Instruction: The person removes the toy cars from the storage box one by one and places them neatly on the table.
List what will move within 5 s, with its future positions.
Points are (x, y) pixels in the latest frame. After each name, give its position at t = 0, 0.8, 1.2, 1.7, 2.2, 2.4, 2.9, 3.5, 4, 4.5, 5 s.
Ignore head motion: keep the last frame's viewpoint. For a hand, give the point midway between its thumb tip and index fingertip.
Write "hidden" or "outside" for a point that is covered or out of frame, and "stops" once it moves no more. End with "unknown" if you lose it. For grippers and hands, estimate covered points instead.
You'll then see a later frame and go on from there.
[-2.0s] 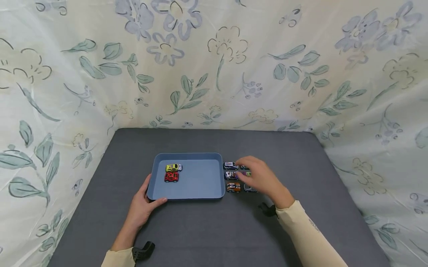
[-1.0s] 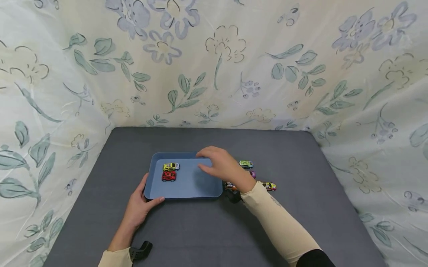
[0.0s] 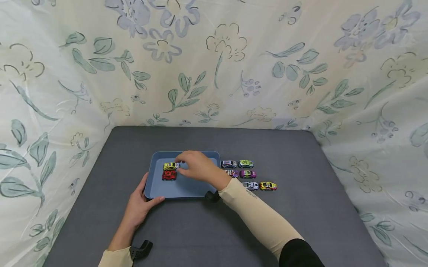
red toy car: (169, 175) (169, 175) (169, 175) (169, 176) (174, 178) (178, 178) (186, 177) (200, 170) (213, 168) (228, 165) (240, 165)
right hand: (176, 168) (173, 172) (172, 174) (171, 177) (175, 178) (179, 179) (189, 179) (202, 172) (215, 170) (229, 169) (242, 169)

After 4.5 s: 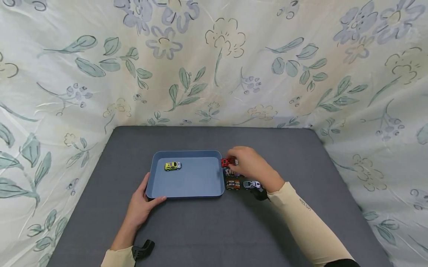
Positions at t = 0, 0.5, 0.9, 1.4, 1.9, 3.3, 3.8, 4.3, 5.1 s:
red toy car: (228, 162) (241, 161) (247, 162) (259, 165) (264, 167) (265, 172) stops
right hand: (230, 165) (243, 165) (251, 166) (262, 167) (268, 171) (268, 174) (267, 168) (249, 160) (220, 150)

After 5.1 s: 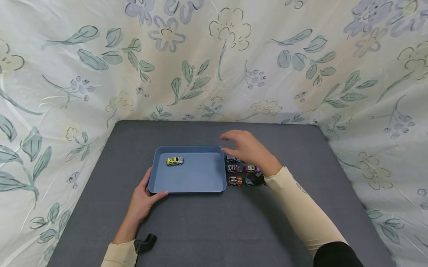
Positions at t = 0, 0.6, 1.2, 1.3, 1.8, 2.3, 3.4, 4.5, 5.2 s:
yellow-green and white toy car: (175, 161) (175, 161) (175, 161) (175, 161) (175, 161) (175, 161) (177, 161) (197, 154) (216, 153)
right hand: (222, 146) (202, 145) (192, 150) (191, 151) (183, 154) (177, 158) (179, 161) (199, 155) (218, 154)

